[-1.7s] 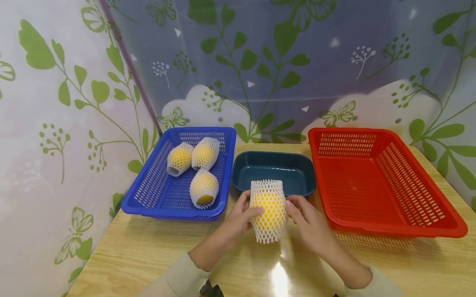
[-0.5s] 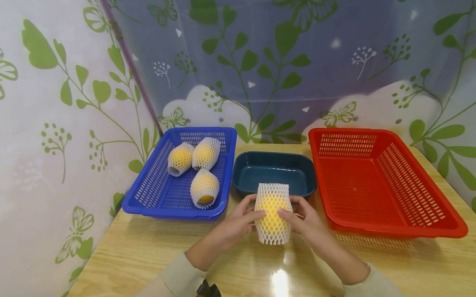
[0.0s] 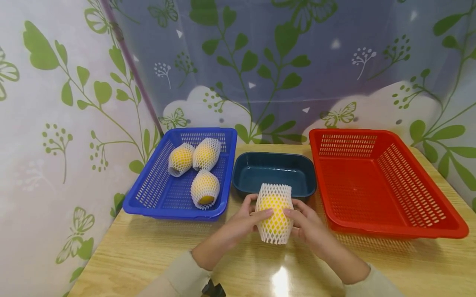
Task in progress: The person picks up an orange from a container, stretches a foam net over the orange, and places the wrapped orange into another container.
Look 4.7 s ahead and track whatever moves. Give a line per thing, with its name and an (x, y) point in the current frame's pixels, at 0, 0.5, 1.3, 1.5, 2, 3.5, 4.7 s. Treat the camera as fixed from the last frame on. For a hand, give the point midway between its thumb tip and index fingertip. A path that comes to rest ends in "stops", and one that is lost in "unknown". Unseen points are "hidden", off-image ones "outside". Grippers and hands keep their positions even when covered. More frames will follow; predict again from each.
orange: (274, 214) (277, 219) (275, 217) (273, 218) (269, 215) (171, 163) (177, 189)
white foam net: (274, 214) (277, 219) (275, 217) (273, 218) (269, 215) (171, 162) (177, 190)
left hand: (267, 200) (270, 205) (267, 204) (266, 205) (264, 202) (169, 155) (183, 182)
right hand: (281, 201) (283, 205) (280, 202) (277, 203) (274, 199) (214, 190) (214, 191)

